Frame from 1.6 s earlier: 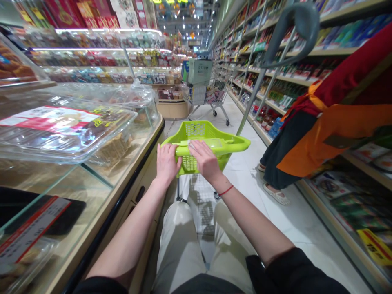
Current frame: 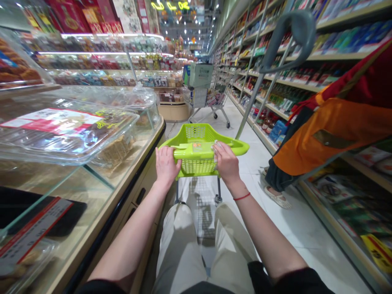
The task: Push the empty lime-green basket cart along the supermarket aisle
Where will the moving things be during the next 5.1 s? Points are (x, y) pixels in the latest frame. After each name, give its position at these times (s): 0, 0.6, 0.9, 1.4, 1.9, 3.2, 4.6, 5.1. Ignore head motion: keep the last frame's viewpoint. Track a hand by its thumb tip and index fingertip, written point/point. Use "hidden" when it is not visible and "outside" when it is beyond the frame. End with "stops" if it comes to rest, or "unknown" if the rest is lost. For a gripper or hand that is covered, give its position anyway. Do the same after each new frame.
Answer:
crumpled white wipe: (216, 147) (214, 143) (196, 148) (217, 143) (182, 149) (236, 149) (208, 146) (227, 145)
right hand: (217, 150)/(211, 145) (211, 142)/(207, 143) (196, 142)/(195, 145) (216, 143)/(213, 140) (185, 158)/(177, 151) (238, 151)/(233, 143) (208, 149)/(202, 146) (229, 145)/(224, 141)

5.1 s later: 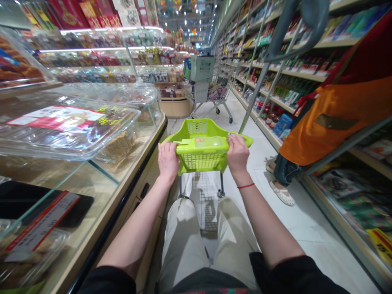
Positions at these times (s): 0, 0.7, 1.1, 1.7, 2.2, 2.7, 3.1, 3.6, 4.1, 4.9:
crumpled white wipe: (230, 139) (231, 139) (183, 145) (217, 138) (208, 140) (186, 141) (220, 140) (191, 140) (208, 136) (193, 136)
left hand: (174, 154)/(180, 147) (175, 154)/(180, 146) (176, 153)/(181, 146) (179, 154)/(184, 146) (176, 154)/(181, 146) (176, 154)/(180, 146) (175, 154)/(179, 146) (188, 152)/(191, 140) stops
right hand: (232, 139)/(226, 135) (231, 140)/(226, 137) (182, 146)/(180, 145) (216, 137)/(212, 135) (208, 137)/(203, 136) (187, 140)/(184, 142) (220, 133)/(217, 138) (191, 144)/(186, 138) (210, 139)/(204, 131) (195, 136)/(191, 138)

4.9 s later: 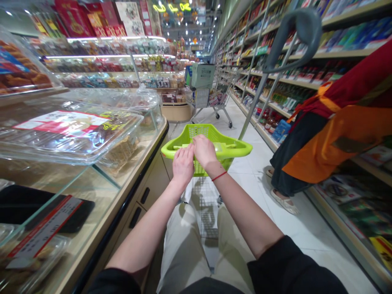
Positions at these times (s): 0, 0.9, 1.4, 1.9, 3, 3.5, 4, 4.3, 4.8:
crumpled white wipe: (194, 141) (204, 145) (198, 147) (236, 149) (193, 148) (234, 148) (204, 146) (239, 148) (211, 146)
right hand: (196, 141)/(193, 143) (206, 147)/(201, 144) (201, 152)/(195, 145) (239, 150)/(233, 142) (198, 158)/(188, 151) (237, 154)/(232, 146) (208, 158)/(199, 150) (242, 151)/(236, 144) (214, 154)/(205, 148)

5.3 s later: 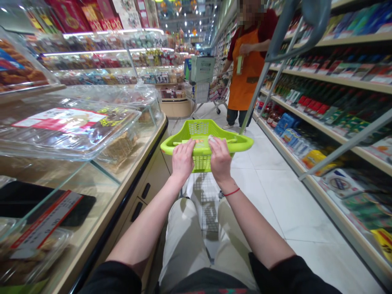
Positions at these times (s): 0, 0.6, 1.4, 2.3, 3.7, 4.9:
crumpled white wipe: (211, 140) (243, 142) (229, 141) (221, 141) (212, 140) (225, 137)
left hand: (188, 155)/(195, 142) (190, 155)/(197, 142) (178, 156)/(184, 144) (179, 155)/(185, 145) (174, 155)/(180, 148) (191, 155)/(190, 139)
right hand: (213, 148)/(205, 141) (247, 143)/(241, 138) (230, 146)/(225, 140) (222, 148)/(215, 140) (213, 145)/(206, 141) (225, 139)/(220, 136)

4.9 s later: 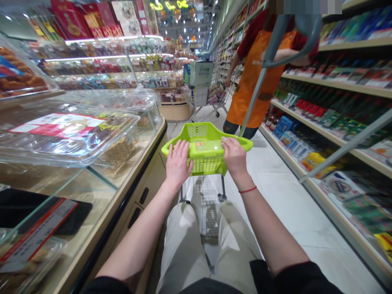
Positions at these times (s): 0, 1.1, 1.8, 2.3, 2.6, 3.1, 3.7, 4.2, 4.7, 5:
crumpled white wipe: (224, 142) (208, 141) (200, 143) (230, 143) (206, 144) (234, 144) (243, 144) (226, 143) (210, 145) (231, 143)
left hand: (190, 160)/(189, 143) (199, 159)/(199, 145) (198, 160)/(198, 146) (197, 160)/(198, 146) (196, 159)/(197, 147) (196, 160)/(197, 146) (194, 159)/(195, 147) stops
right hand: (224, 143)/(218, 141) (208, 140)/(204, 141) (200, 147)/(194, 145) (231, 146)/(226, 141) (207, 152)/(200, 146) (235, 148)/(228, 141) (245, 146)/(237, 141) (230, 149)/(222, 144) (212, 150)/(205, 146) (235, 145)/(227, 141)

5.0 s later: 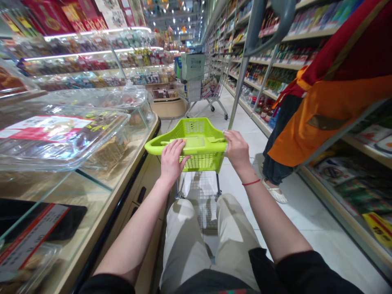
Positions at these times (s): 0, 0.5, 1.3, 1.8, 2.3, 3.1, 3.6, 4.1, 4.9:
crumpled white wipe: (225, 136) (211, 139) (212, 140) (222, 141) (212, 141) (213, 141) (209, 144) (206, 150) (193, 145)
left hand: (186, 155)/(186, 142) (204, 160)/(204, 144) (203, 158)/(206, 145) (200, 159)/(204, 146) (197, 160)/(200, 147) (200, 160)/(204, 147) (195, 160)/(198, 149) (183, 160)/(182, 150) (185, 160)/(181, 155)
right hand: (228, 138)/(220, 134) (212, 143)/(204, 139) (216, 148)/(207, 143) (221, 135)/(216, 137) (216, 143)/(207, 142) (215, 140)/(209, 139) (210, 148)/(205, 144) (207, 155)/(201, 152) (196, 147)/(191, 143)

